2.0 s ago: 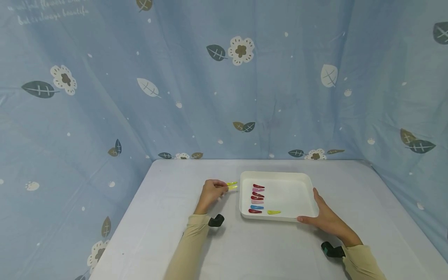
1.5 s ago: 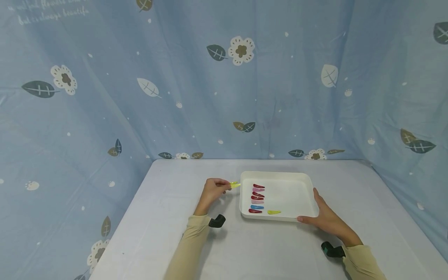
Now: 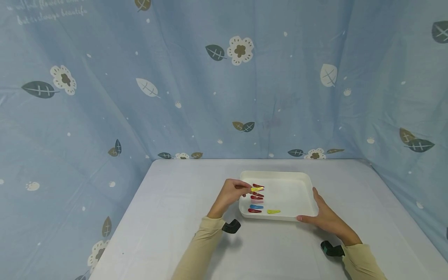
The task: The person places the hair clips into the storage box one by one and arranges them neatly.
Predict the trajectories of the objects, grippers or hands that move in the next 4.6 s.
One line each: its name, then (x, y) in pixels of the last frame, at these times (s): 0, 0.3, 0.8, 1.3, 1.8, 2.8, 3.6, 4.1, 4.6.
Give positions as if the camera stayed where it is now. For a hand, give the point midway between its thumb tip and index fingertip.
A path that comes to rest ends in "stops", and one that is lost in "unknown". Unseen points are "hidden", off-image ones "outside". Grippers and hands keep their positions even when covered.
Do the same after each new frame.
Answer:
yellow hair clip: (257, 189) (261, 191) (266, 194) (270, 198) (273, 202) (273, 207) stops
left hand: (251, 190) (254, 192) (261, 196) (264, 199) (267, 203) (268, 208) stops

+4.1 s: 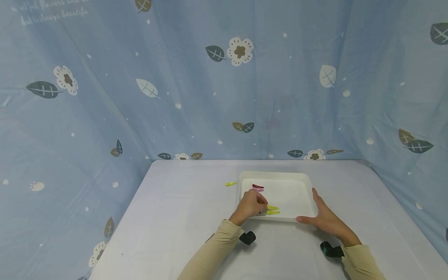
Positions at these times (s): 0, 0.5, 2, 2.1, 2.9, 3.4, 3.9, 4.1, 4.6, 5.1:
left hand: (266, 208) (266, 208) (224, 175) (223, 175) (221, 182) (223, 185) stops

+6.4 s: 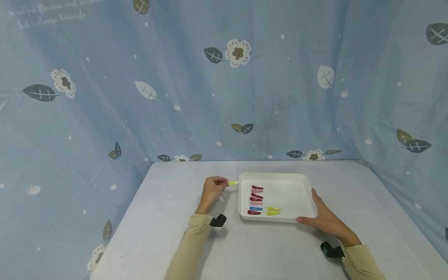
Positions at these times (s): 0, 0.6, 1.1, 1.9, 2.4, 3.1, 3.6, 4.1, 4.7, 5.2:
yellow hair clip: (233, 183) (241, 181) (246, 181) (255, 183) (260, 186) (267, 191) (269, 193) (271, 196) (272, 200) (271, 202)
left hand: (226, 183) (234, 181) (239, 181) (248, 184) (254, 187) (261, 192) (263, 194) (265, 196) (266, 200) (267, 202)

